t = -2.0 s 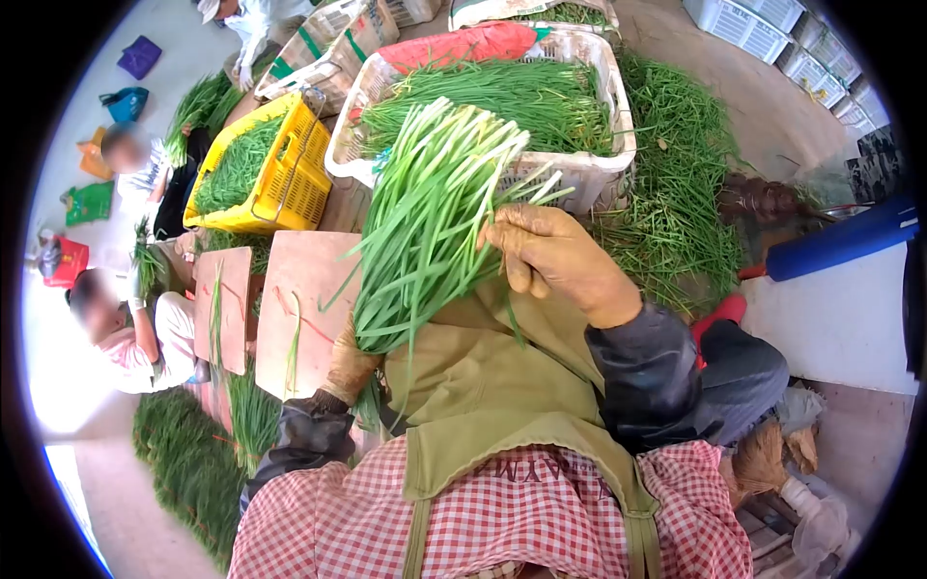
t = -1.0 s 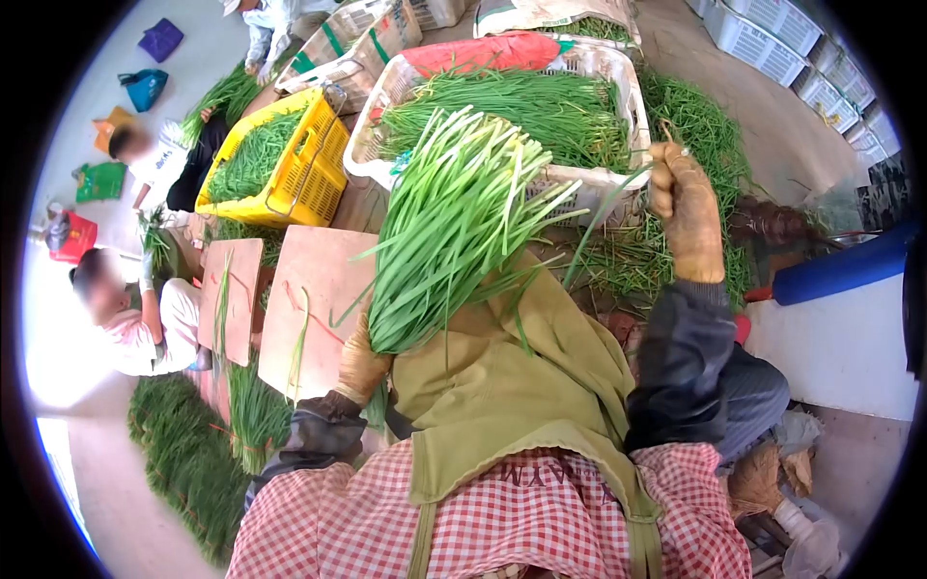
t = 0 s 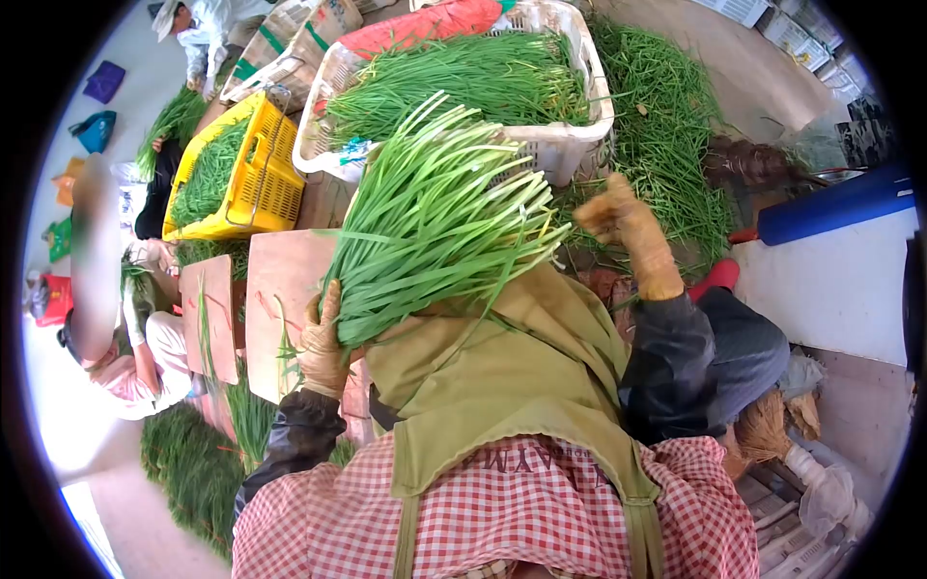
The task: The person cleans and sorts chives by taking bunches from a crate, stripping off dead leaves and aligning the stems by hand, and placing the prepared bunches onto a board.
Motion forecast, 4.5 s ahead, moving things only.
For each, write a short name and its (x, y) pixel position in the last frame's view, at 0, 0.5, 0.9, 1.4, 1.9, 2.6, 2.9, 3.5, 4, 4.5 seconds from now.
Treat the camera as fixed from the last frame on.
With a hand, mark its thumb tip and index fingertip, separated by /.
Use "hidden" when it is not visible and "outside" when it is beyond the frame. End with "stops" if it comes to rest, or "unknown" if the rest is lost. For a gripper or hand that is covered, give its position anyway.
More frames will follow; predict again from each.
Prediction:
bunch of green chives: (435, 224) (428, 224) (430, 224) (427, 236) (429, 232) (426, 256) (427, 260) (425, 260) (454, 259) (423, 254)
left hand: (348, 301)/(331, 281) (359, 342)/(327, 286) (358, 332)/(326, 281) (352, 319)/(324, 282) (339, 335)/(321, 280) (312, 316)/(320, 276) (341, 340)/(328, 283) (334, 342)/(325, 285) (339, 315)/(340, 270) (322, 308)/(326, 270)
right hand: (606, 188)/(592, 206) (649, 193)/(645, 206) (506, 235)/(495, 242) (498, 258)/(488, 267) (656, 187)/(658, 183) (635, 169)/(622, 179) (598, 276)/(605, 266) (485, 163)/(525, 160) (467, 205)/(477, 176) (458, 171)/(446, 170)

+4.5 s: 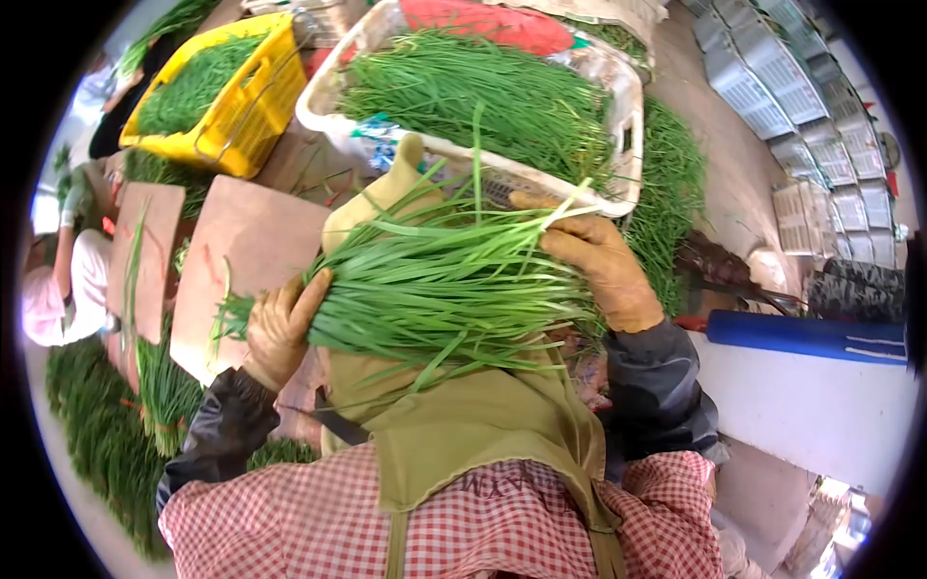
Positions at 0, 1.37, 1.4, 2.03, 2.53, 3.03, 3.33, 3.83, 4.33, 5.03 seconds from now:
bunch of green chives: (442, 285) (446, 281) (448, 280) (445, 271) (439, 249) (499, 273) (644, 243) (508, 311) (460, 252) (425, 236)
left hand: (303, 309)/(326, 270) (321, 328)/(329, 280) (321, 329)/(329, 280) (314, 333)/(327, 284) (349, 346)/(314, 284) (367, 250)/(422, 182) (633, 164)/(627, 156) (387, 377)/(374, 375) (330, 367)/(342, 379) (323, 352)/(346, 365)
right hand: (549, 239)/(528, 227) (547, 227)/(531, 206) (526, 226)/(511, 207) (559, 215)/(555, 213) (694, 217)/(687, 207) (505, 308)/(505, 304) (543, 292)/(530, 294) (633, 266)/(622, 257) (705, 319)/(691, 317) (650, 263)/(649, 255)

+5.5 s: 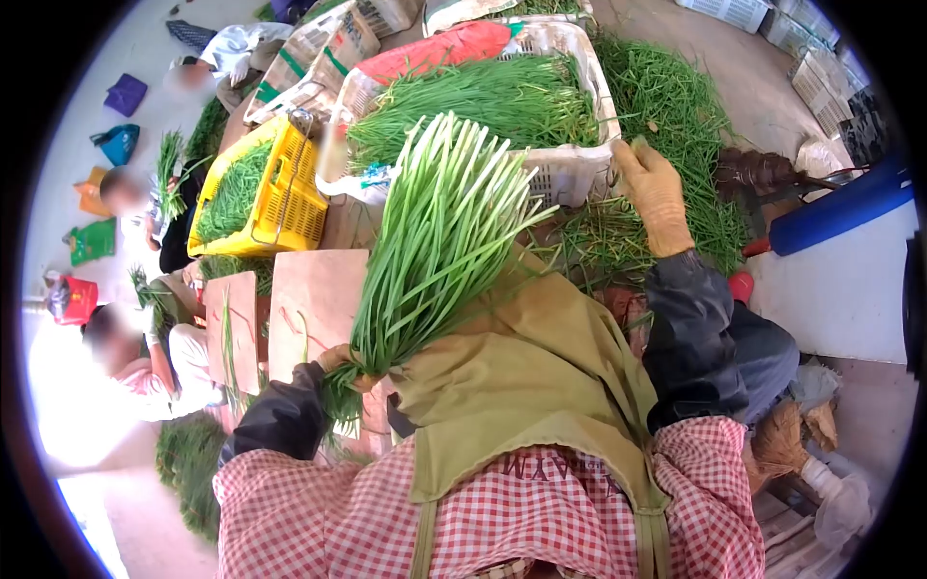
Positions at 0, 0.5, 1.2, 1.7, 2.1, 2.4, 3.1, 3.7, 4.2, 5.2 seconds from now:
bunch of green chives: (437, 239) (436, 240) (430, 239) (407, 245) (406, 250) (407, 248) (407, 247) (405, 248) (433, 246) (535, 315)
left hand: (358, 353)/(384, 360) (361, 360)/(382, 367) (363, 353)/(393, 364) (364, 359)/(390, 369) (364, 360)/(390, 369) (362, 359)/(388, 368) (361, 355)/(386, 365) (360, 355)/(387, 366) (366, 365)/(388, 363) (403, 409)/(420, 333)
right hand: (614, 153)/(617, 158) (670, 150)/(674, 144) (646, 139)/(624, 118) (526, 249)/(524, 242) (629, 217)/(632, 217) (572, 234)/(574, 237) (597, 230)/(596, 232) (544, 245)/(533, 257) (542, 223)/(545, 209) (592, 230)/(572, 222)

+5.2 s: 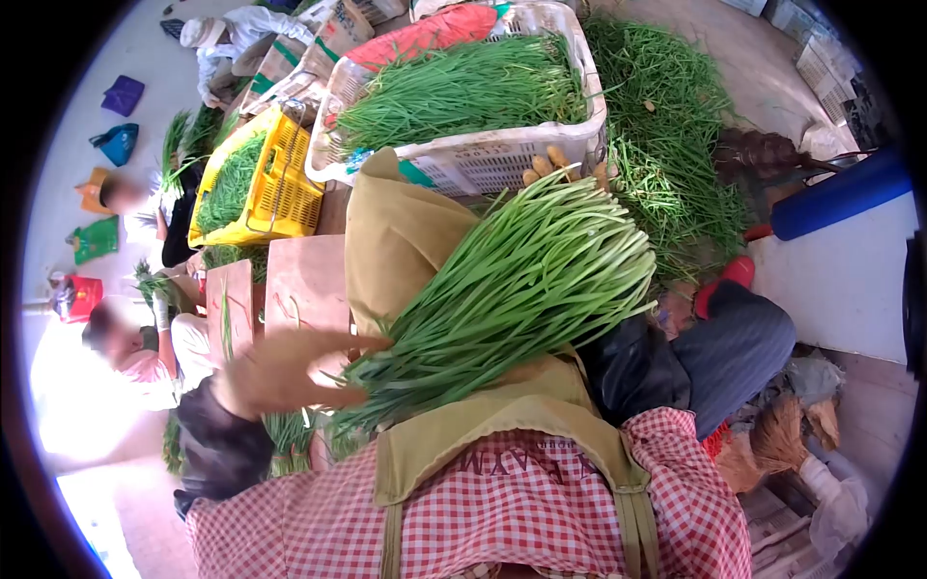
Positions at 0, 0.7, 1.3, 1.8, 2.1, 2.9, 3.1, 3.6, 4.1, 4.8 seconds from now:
bunch of green chives: (507, 297) (522, 281) (508, 274) (510, 272) (507, 273) (487, 264) (479, 276) (511, 283) (473, 266) (472, 267)
left hand: (363, 390)/(382, 315) (475, 209)/(520, 227) (439, 219)/(495, 236) (476, 265)/(496, 215) (465, 240)/(481, 237) (453, 235)/(457, 211) (457, 238)/(460, 211) (487, 277)/(472, 209) (436, 238)/(449, 238) (428, 235)/(440, 239)
right hand: (564, 208)/(547, 200) (619, 139)/(613, 141) (604, 136)/(616, 136) (542, 180)/(562, 195) (576, 218)/(581, 204) (512, 187)/(524, 185) (503, 210)/(508, 206) (625, 152)/(643, 158) (499, 266)/(527, 258) (542, 208)/(543, 195)

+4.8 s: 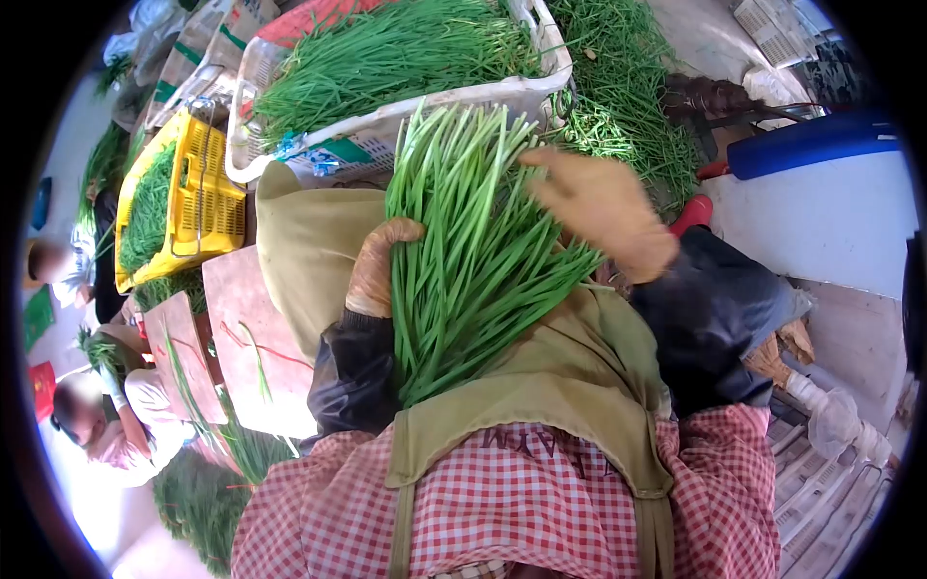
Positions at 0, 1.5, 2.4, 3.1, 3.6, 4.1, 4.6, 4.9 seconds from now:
bunch of green chives: (475, 253) (465, 270) (479, 265) (466, 261) (461, 273) (470, 276) (507, 269) (487, 262)
left hand: (415, 224)/(428, 225) (404, 233)/(434, 200) (401, 229)/(432, 204) (399, 237)/(428, 209) (404, 237)/(434, 211) (410, 238)/(441, 215) (477, 268)/(481, 222) (417, 247)/(438, 239)
right hand: (549, 176)/(544, 160) (489, 181)/(495, 171) (523, 142)/(521, 139) (508, 110)/(518, 107) (460, 172)/(471, 163) (460, 174)/(467, 165) (567, 148)/(552, 164) (638, 163)/(635, 180)

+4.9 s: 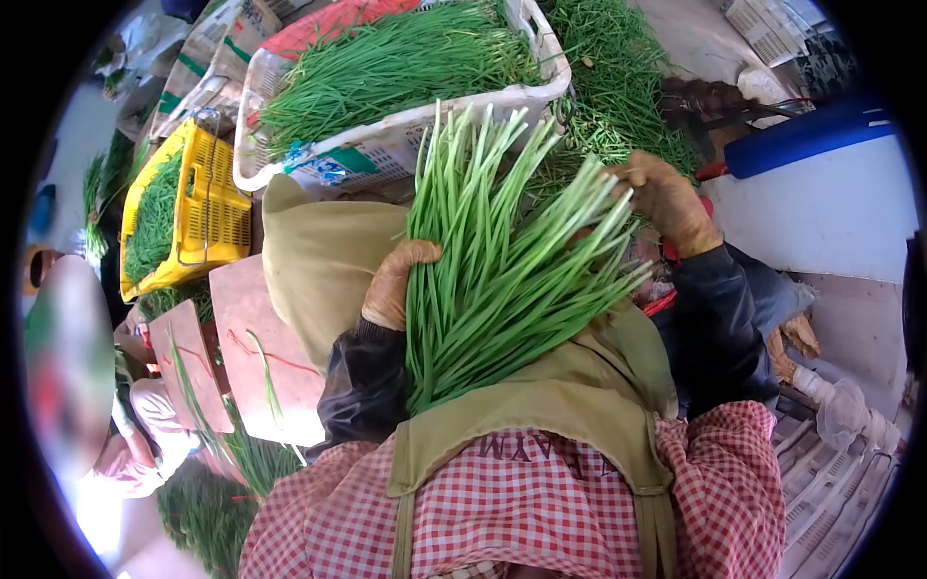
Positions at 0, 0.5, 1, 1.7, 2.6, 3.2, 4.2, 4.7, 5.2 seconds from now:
bunch of green chives: (495, 263) (496, 275) (532, 266) (530, 270) (508, 264) (517, 269) (521, 264) (537, 277) (557, 281)
left hand: (427, 249)/(446, 242) (432, 248)/(449, 240) (487, 261)/(469, 218) (486, 188)/(530, 210) (471, 182)/(509, 199) (484, 187)/(517, 203) (474, 191)/(512, 208) (521, 197)/(534, 196) (555, 255)/(577, 197)
right hand: (637, 163)/(636, 179) (570, 268)/(561, 248) (552, 216)/(530, 188) (624, 133)/(610, 125) (693, 167)/(695, 151) (645, 267)/(633, 271) (635, 162)/(570, 122) (630, 167)/(566, 125) (679, 138)/(654, 125)

